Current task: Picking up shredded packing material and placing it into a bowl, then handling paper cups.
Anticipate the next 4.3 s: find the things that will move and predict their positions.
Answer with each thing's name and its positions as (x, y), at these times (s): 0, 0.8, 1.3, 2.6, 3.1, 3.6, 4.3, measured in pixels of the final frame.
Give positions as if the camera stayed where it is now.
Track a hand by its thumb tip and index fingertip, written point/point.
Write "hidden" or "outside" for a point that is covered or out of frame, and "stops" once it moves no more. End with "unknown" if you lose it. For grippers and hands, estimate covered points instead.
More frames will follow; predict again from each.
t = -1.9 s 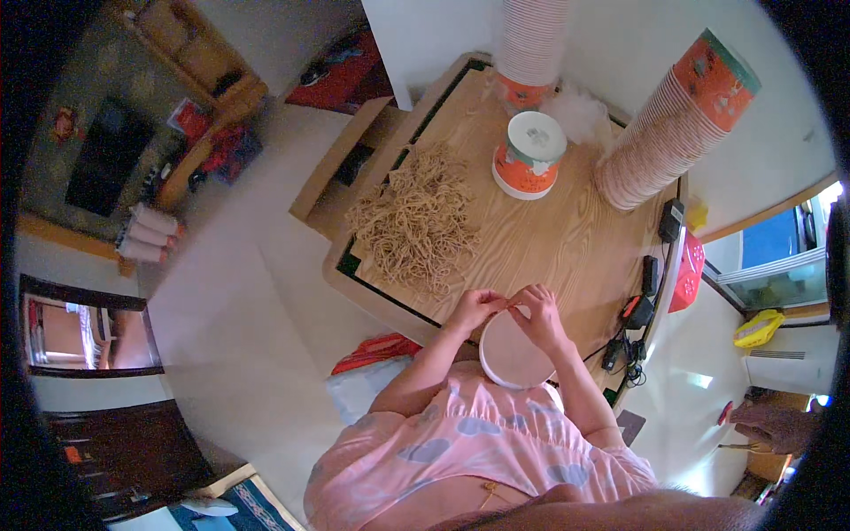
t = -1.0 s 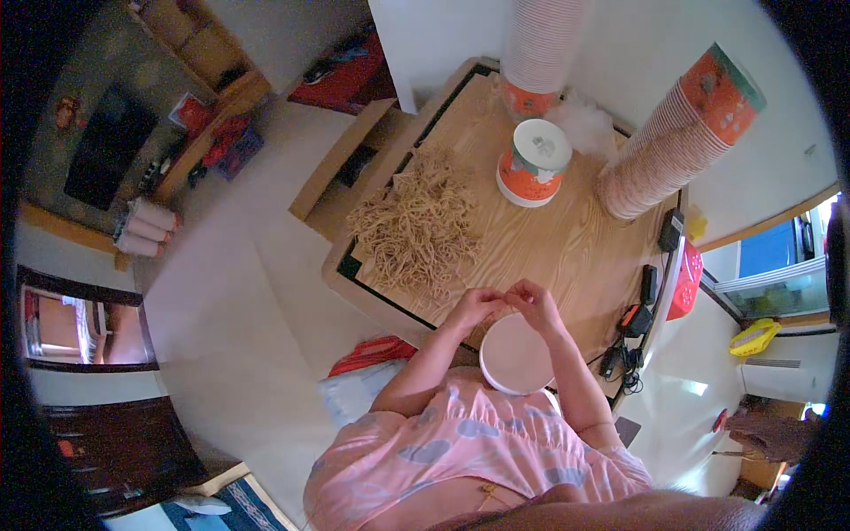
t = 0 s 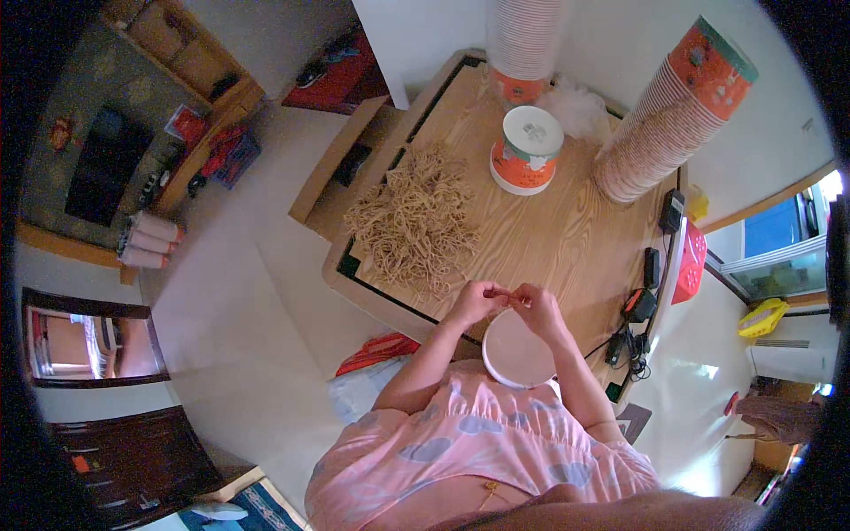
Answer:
orange paper bucket with white inside: (519, 349) (525, 341) (524, 343) (520, 347) (519, 348) (521, 343) (502, 341)
left hand: (507, 299)/(507, 296) (503, 300)/(503, 296) (503, 298)/(502, 297) (500, 294)/(496, 290) (495, 287)/(493, 286) (501, 292)/(498, 288) (501, 278)/(498, 280)
right hand: (514, 301)/(516, 299) (513, 462)/(499, 458) (565, 488)/(527, 479) (515, 296)/(517, 295) (511, 294)/(513, 294) stops

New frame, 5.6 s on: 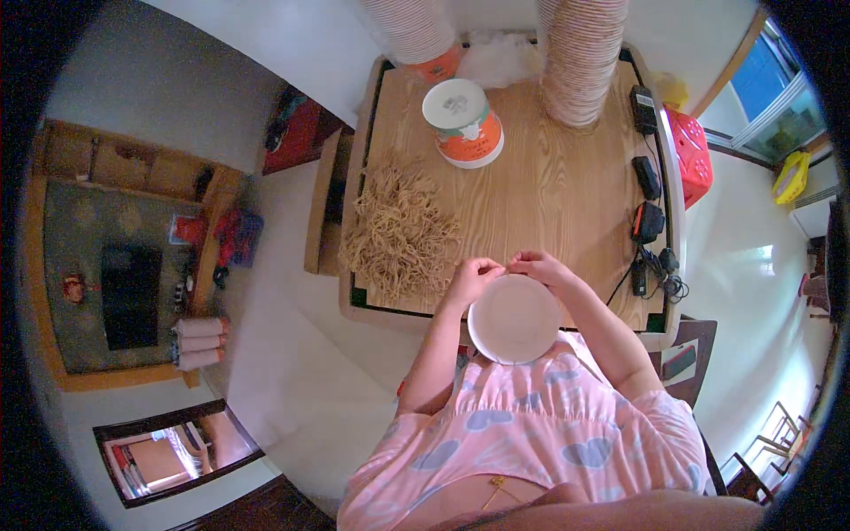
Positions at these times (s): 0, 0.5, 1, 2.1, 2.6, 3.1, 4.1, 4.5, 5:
orange paper bucket with white inside: (514, 319) (514, 319) (515, 302) (522, 290) (524, 302) (520, 303) (589, 9) hidden outside
piece of tan twine: (507, 268) (505, 274) (504, 284) (517, 288) (495, 261) (509, 242) hidden hidden hidden
left hand: (502, 270)/(502, 270) (494, 272)/(494, 273) (494, 290)/(494, 289) (517, 285)/(511, 282) (484, 268)/(482, 261) (509, 248)/(505, 241) (497, 241)/(476, 220) (522, 245)/(511, 227) (521, 249)/(511, 231)
right hand: (511, 264)/(513, 268) (520, 272)/(520, 275) (518, 289)/(515, 283) (530, 306)/(524, 290) (554, 271)/(556, 264) (510, 256)/(505, 233) outside unknown

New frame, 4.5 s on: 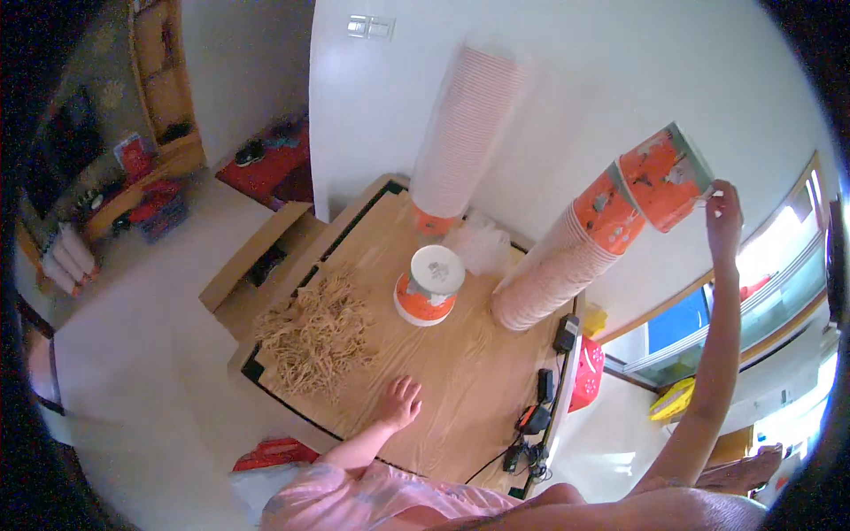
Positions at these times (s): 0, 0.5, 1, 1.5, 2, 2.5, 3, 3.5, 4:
orange paper bucket with white inside: (665, 177) (646, 179) (631, 193) (625, 199) (621, 203) (625, 199) (621, 202) stops
left hand: (419, 402)/(417, 384) (416, 405)/(415, 387) (416, 406)/(415, 389) (416, 406)/(415, 390) (416, 406)/(415, 389) (416, 405)/(415, 389) (418, 403)/(416, 387) (417, 404)/(415, 387) (364, 443)/(359, 438)
right hand: (715, 200)/(715, 183) (692, 199)/(692, 180) (679, 200)/(674, 186) (671, 210)/(666, 194) (661, 221)/(660, 194) (644, 260)/(650, 233) (668, 229)/(663, 193) (658, 228)/(658, 191) (613, 271)/(615, 242)

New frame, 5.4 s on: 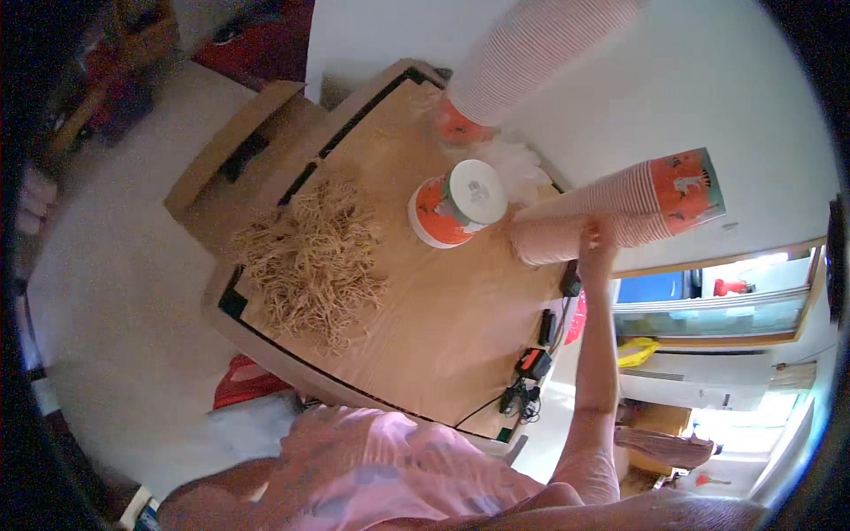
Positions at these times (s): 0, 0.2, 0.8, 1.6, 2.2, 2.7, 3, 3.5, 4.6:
orange paper bucket with white inside: (460, 202) (460, 202) (453, 200) (455, 206) (460, 209) (461, 212) (468, 216) (478, 213) (407, 347)
left hand: (343, 487)/(340, 486) (339, 379)/(332, 382) (409, 264)/(419, 240) (408, 266)/(421, 245) (410, 269)/(426, 248) (411, 269)/(422, 252) (413, 274)/(426, 256) (410, 270)/(419, 252) (366, 350)/(369, 332)
right hand: (581, 224)/(584, 217) (517, 228)/(520, 222) (463, 226)/(466, 222) (463, 231)/(464, 228) (465, 234)/(466, 232) (470, 233)/(471, 232) (474, 232)/(475, 231) (497, 226)/(499, 223) (477, 342)/(474, 336)

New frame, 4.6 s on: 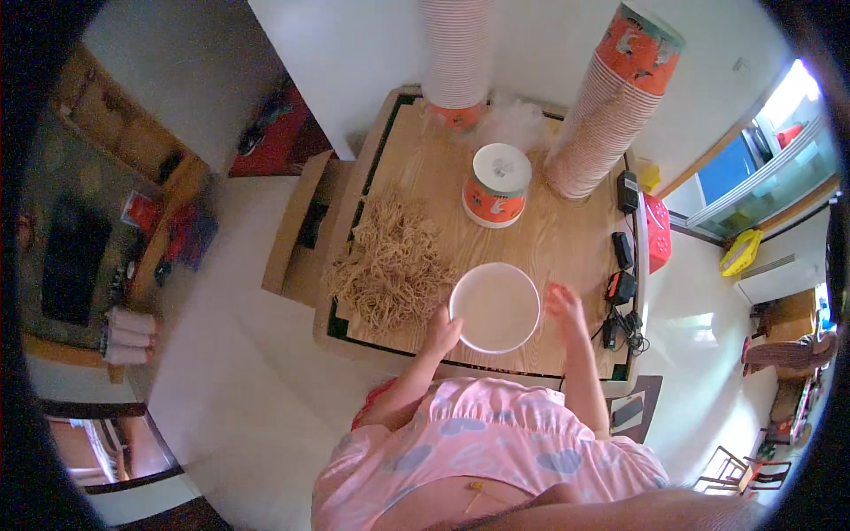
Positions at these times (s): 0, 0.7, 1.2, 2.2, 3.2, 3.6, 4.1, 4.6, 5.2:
orange paper bucket with white inside: (640, 49) (645, 52) (644, 53) (645, 71) hidden hidden hidden hidden hidden
piece of tan twine: hidden hidden hidden (386, 282) (342, 237) (257, 253) (89, 282) (472, 346) (472, 348)
left hand: (459, 321)/(458, 306) (465, 322)/(460, 310) (465, 325)/(462, 319) (394, 282)/(390, 280) (270, 228)/(271, 229) (158, 209)/(171, 218) (101, 262)/(120, 282) (464, 352)/(465, 348) (471, 351)/(471, 344)
right hand: (559, 285)/(556, 281) (671, 44)/(666, 31) (659, 28)/(656, 22) (535, 287)/(530, 277) (547, 305)/(543, 295) (528, 311)/(524, 301) (501, 322)/(495, 313) (476, 355)/(473, 321) (483, 353)/(486, 349)

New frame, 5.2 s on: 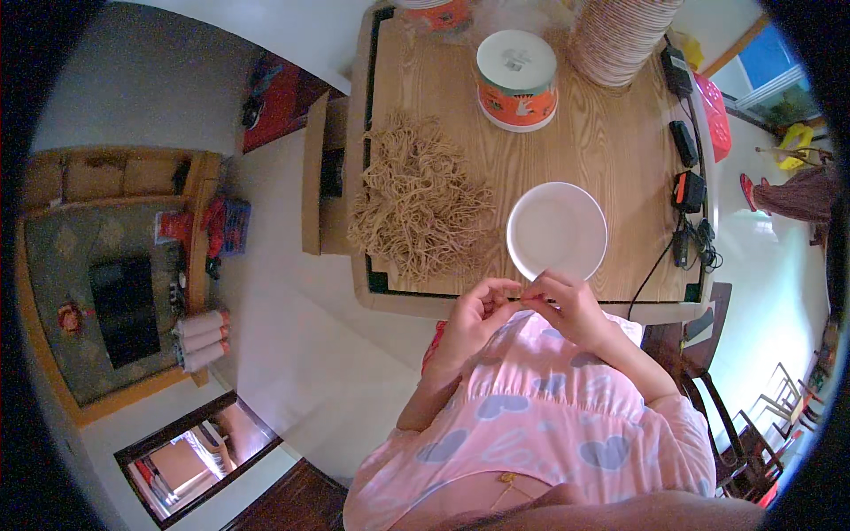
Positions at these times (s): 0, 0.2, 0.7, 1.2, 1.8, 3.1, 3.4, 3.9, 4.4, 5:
orange paper bucket with white inside: (556, 232) (556, 232) (556, 232) (556, 232) (556, 232) (523, 281) stops
piece of tan twine: (517, 299) (519, 295) (529, 298) (529, 298) (536, 284) (538, 248) (542, 248) (542, 245) stops
left hand: (517, 303)/(516, 294) (515, 300)/(514, 292) (522, 296)/(522, 292) (526, 298)/(526, 298) (531, 289)/(530, 286) (537, 249)/(535, 248) stops
right hand: (532, 304)/(534, 298) (533, 299)/(534, 294) (542, 294)/(541, 281) (539, 302)/(540, 291) (544, 284)/(548, 280) (568, 247)/(564, 238) (564, 244)/(558, 239) (558, 243)/(551, 240) (554, 239)/(547, 236) (550, 236)/(545, 238)

